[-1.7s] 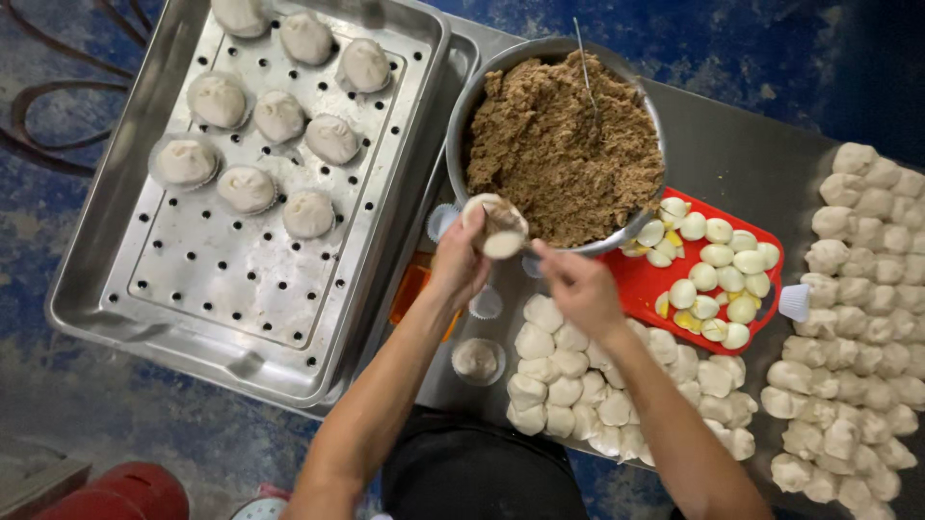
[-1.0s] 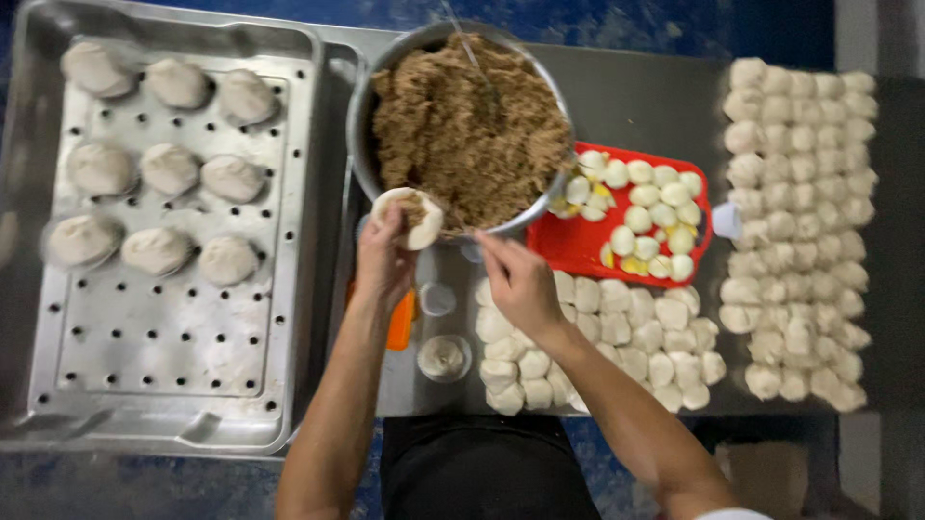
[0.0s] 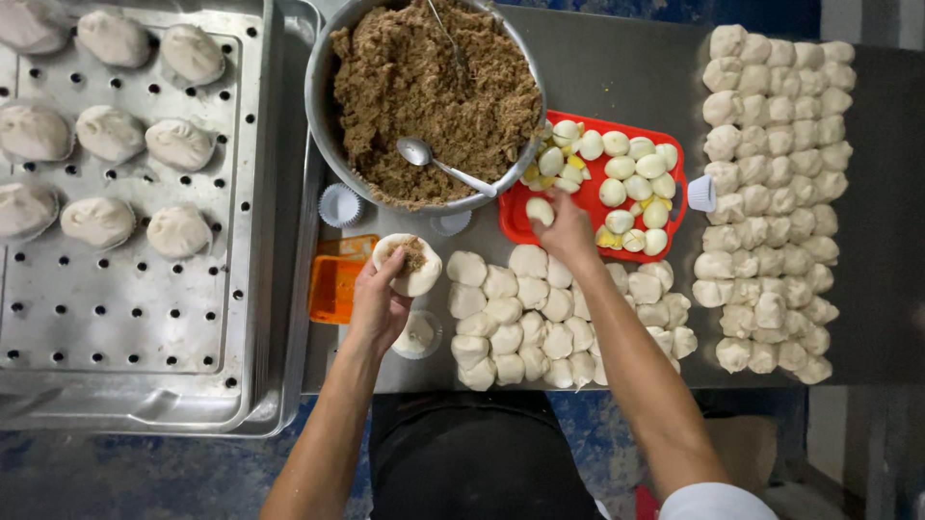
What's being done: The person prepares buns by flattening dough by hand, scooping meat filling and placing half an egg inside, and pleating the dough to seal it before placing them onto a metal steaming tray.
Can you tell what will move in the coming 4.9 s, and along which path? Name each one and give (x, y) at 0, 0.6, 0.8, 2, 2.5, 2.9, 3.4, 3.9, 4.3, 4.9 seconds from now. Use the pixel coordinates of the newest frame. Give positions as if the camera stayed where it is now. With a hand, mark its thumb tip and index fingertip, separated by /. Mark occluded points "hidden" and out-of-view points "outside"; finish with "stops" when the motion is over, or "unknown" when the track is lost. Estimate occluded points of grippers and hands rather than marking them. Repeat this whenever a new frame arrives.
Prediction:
filled dough bun: (408, 264) (422, 276) (433, 274) (454, 274) (469, 272) (472, 277) (486, 318) (495, 309) (519, 330) (523, 342)
boiled egg piece: (539, 211) (536, 218) (536, 212) (542, 225) (537, 234) (474, 277) (483, 319) (490, 309) (511, 329) (526, 357)
left hand: (398, 253)/(404, 242) (414, 264)/(422, 254) (428, 263)/(433, 253) (447, 263)/(454, 256) (456, 258)/(469, 249) (474, 275)/(477, 256) (497, 322)/(504, 288) (508, 323)/(493, 278) (523, 337)/(520, 293) (530, 337)/(544, 308)
right hand: (531, 218)/(546, 195) (531, 224)/(536, 204) (532, 218)/(535, 197) (550, 231)/(543, 220) (546, 234)/(545, 221) (488, 289)/(491, 275) (507, 316)/(506, 300) (534, 325)/(545, 309) (547, 340)/(559, 324) (542, 346)/(545, 333)

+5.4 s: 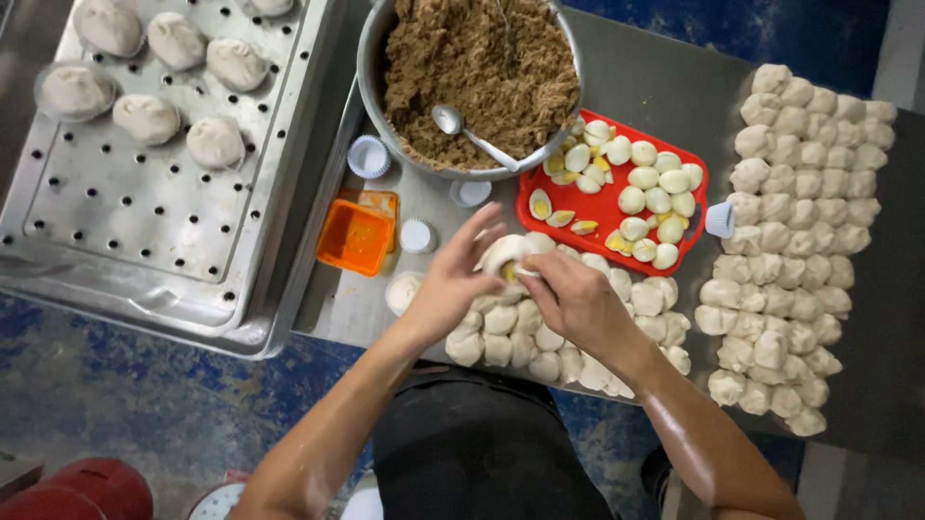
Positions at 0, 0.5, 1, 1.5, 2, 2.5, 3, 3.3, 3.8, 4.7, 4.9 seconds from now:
filled dough bun: (512, 261) (513, 255) (493, 268) (506, 273) (500, 270) (520, 290) (488, 299) (424, 240) (457, 238) (328, 225) (240, 222)
white paper cup liner: (418, 237) (418, 237) (418, 237) (418, 237) (418, 237) (418, 237) (418, 237) (418, 237) (425, 242) (309, 238) (287, 235)
left hand: (493, 288)/(495, 214) (489, 257)/(511, 224) (476, 280)/(504, 239) (487, 261)/(526, 237) (484, 256)/(516, 248) (504, 269)/(525, 267) (461, 252)/(472, 237) (363, 256)/(358, 241) (389, 240)/(416, 232) (250, 264)/(250, 236) (96, 302)/(112, 264)
right hand: (520, 282)/(522, 266) (516, 273)/(519, 250) (526, 283)/(525, 265) (522, 285)/(521, 266) (517, 277)/(519, 259) (524, 299)/(528, 282) (477, 323)/(474, 269) (416, 257)/(411, 224) (439, 245)/(441, 219) (303, 256)/(312, 197) (194, 247)/(176, 205)

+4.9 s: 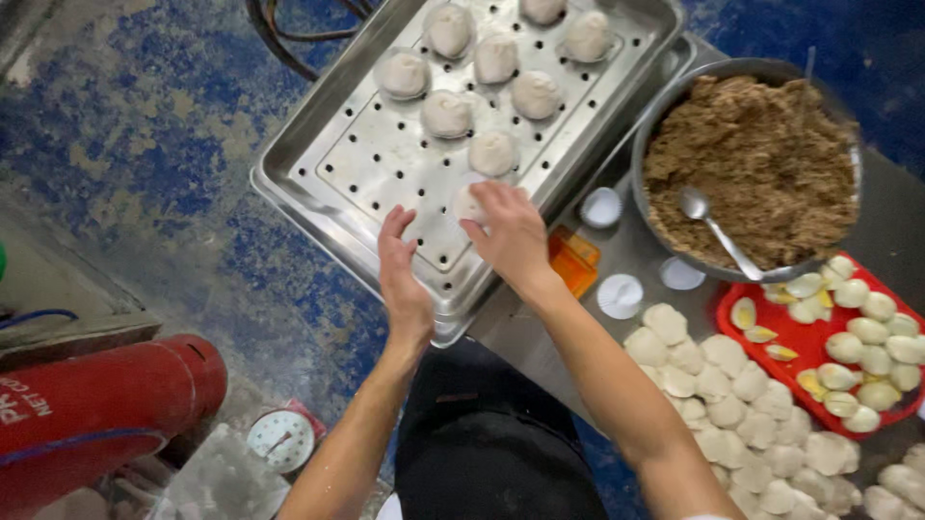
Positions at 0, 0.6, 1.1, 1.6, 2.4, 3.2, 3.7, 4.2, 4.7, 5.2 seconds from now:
metal spoon: (718, 231) (718, 231) (718, 231) (718, 231) (718, 231) (718, 231) (718, 231) (718, 231) (718, 231) (716, 198)
pleated bun in paper cup: (586, 330) (572, 325) (427, 231) (433, 232) (441, 233) stops
dough piece for a bun: hidden hidden (664, 305) (664, 305) (664, 305) (675, 315) (760, 334) (778, 371) (753, 341) (660, 266)
white paper cup liner: (525, 239) (465, 205) (471, 196) stops
pleated bun in paper cup: (493, 153) (493, 153) (493, 153) (501, 123) (519, 109) (536, 136) (522, 132) stops
left hand: (393, 244)/(404, 212) (451, 198)/(465, 196) (410, 155)/(425, 154) (481, 240)/(478, 205) (448, 143)/(428, 103) (552, 143)/(551, 136) (658, 249)/(695, 262) (730, 272)/(813, 277) (733, 239)/(759, 217) (650, 289)/(650, 280)
right hand: (460, 222)/(472, 183) (560, 334)/(586, 306) (427, 262)/(432, 216) (483, 148)/(503, 109) (735, 327)/(748, 323) (666, 319)/(682, 316) (714, 352)/(761, 328) (730, 274)/(832, 275) (763, 358)/(771, 342) (731, 212)/(739, 212)

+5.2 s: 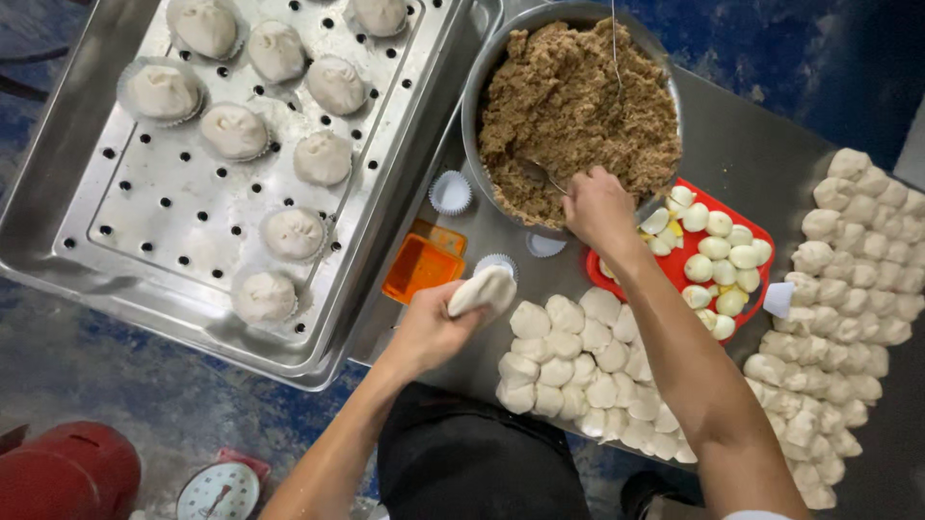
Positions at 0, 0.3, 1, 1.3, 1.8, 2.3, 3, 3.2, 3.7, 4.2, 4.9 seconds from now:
metal spoon: (554, 182) (558, 185) (570, 193) (589, 198) (594, 205) (575, 215) (569, 228) (579, 206) (585, 194) stops
dough piece for a bun: (483, 293) (473, 227) (548, 175) (558, 169) (548, 186) (548, 190) (527, 207) (518, 207) (516, 242) (567, 274) (604, 284)
left hand: (486, 312)/(489, 297) (472, 218)/(479, 220) (519, 157)/(547, 162) (548, 159)/(558, 149) (554, 185)/(550, 165) (544, 183)/(545, 170) (528, 191)/(533, 184) (513, 197)/(519, 186) (517, 252)/(520, 226) (571, 280)/(573, 255) (609, 294)/(611, 267)
right hand: (566, 198)/(573, 195) (555, 216)/(547, 210) (587, 224)/(582, 196) (603, 235)/(608, 203) (601, 240)/(606, 213) (587, 258)/(590, 230) (588, 247)/(587, 232) (594, 227)/(609, 199) (653, 269)/(655, 263) (639, 283)/(645, 275) (635, 308)/(639, 289)

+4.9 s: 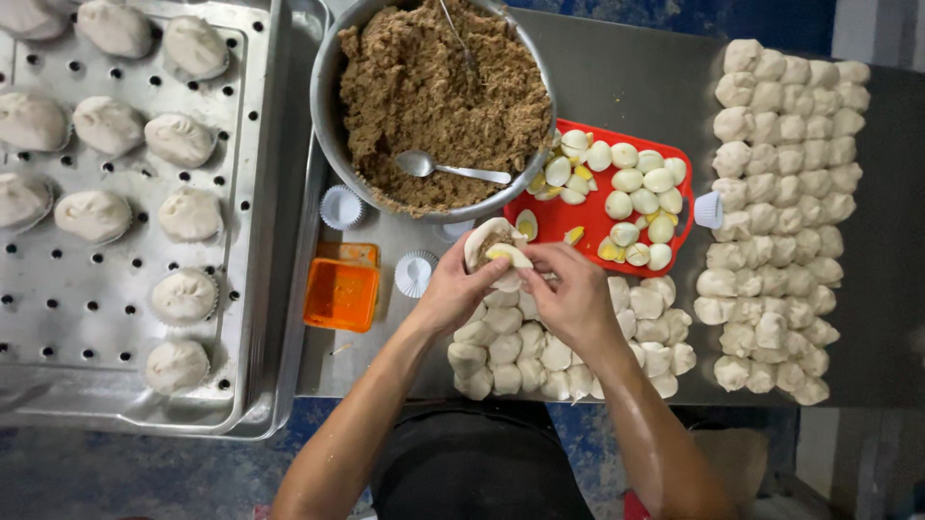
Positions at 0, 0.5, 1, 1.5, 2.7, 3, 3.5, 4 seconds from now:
dough piece for a bun: (496, 251) (504, 272) (497, 262) (527, 297) (552, 326) (541, 315) (551, 340) (540, 380)
boiled egg wedge: (507, 254) (500, 272) (497, 273) (518, 301) hidden hidden hidden hidden
left hand: (503, 260)/(504, 231) (504, 271)/(514, 243) (499, 273)/(495, 234) (519, 297)/(521, 260) (537, 343)/(538, 257) (523, 310)/(523, 269) (526, 367)/(527, 279) (521, 412)/(525, 327)
right hand: (520, 269)/(521, 248) (540, 274)/(541, 254) (518, 295)/(531, 266) (561, 305)/(574, 282) (558, 339)/(562, 317) (548, 341)/(557, 304) (545, 337)/(549, 315) (559, 366)/(564, 351)

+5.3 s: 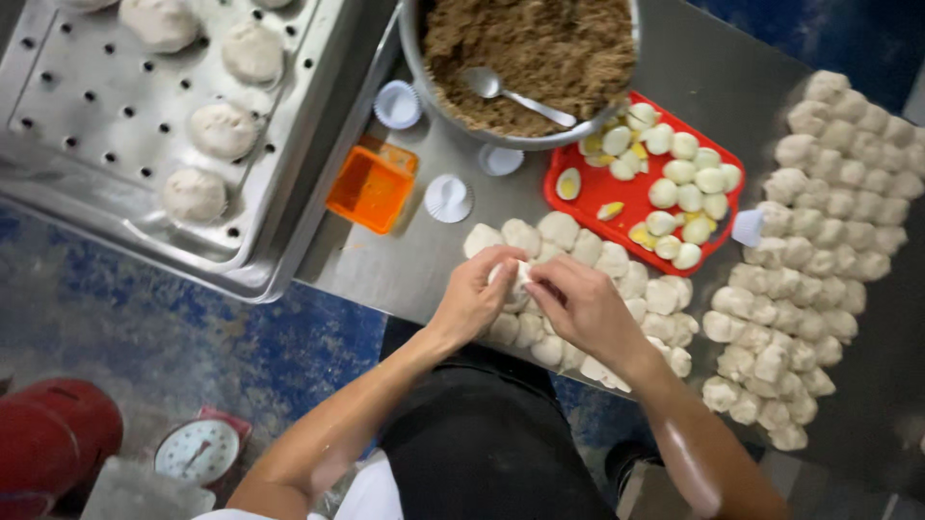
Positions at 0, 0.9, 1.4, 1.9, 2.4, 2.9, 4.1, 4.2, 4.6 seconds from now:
metal spoon: (516, 97) (516, 97) (516, 97) (516, 97) (516, 97) (516, 97) (434, 53) (438, 61) (481, 74)
dough piece for a bun: (516, 279) (451, 228) (420, 271) stops
round dough piece: (520, 237) (520, 237) (520, 237) (507, 231) (511, 268) (476, 249) (391, 109) (392, 93) (411, 100)
white fluted paper liners: (448, 198) (405, 231) (428, 222) stops
left hand: (516, 260)/(524, 254) (402, 196)/(447, 194) (391, 168)/(415, 171) (442, 217)/(450, 228) (460, 190)/(529, 178) (452, 177)/(509, 166) (386, 101)/(395, 96) (392, 93)/(401, 87) (395, 86)/(417, 91)
right hand: (526, 288)/(530, 272) (440, 236)/(441, 206) (426, 283)/(419, 248) (509, 234)/(524, 223) (556, 237)/(530, 222) (484, 209)/(508, 141) (455, 71)/(452, 67) (452, 78)/(446, 72) (500, 98)/(494, 84)

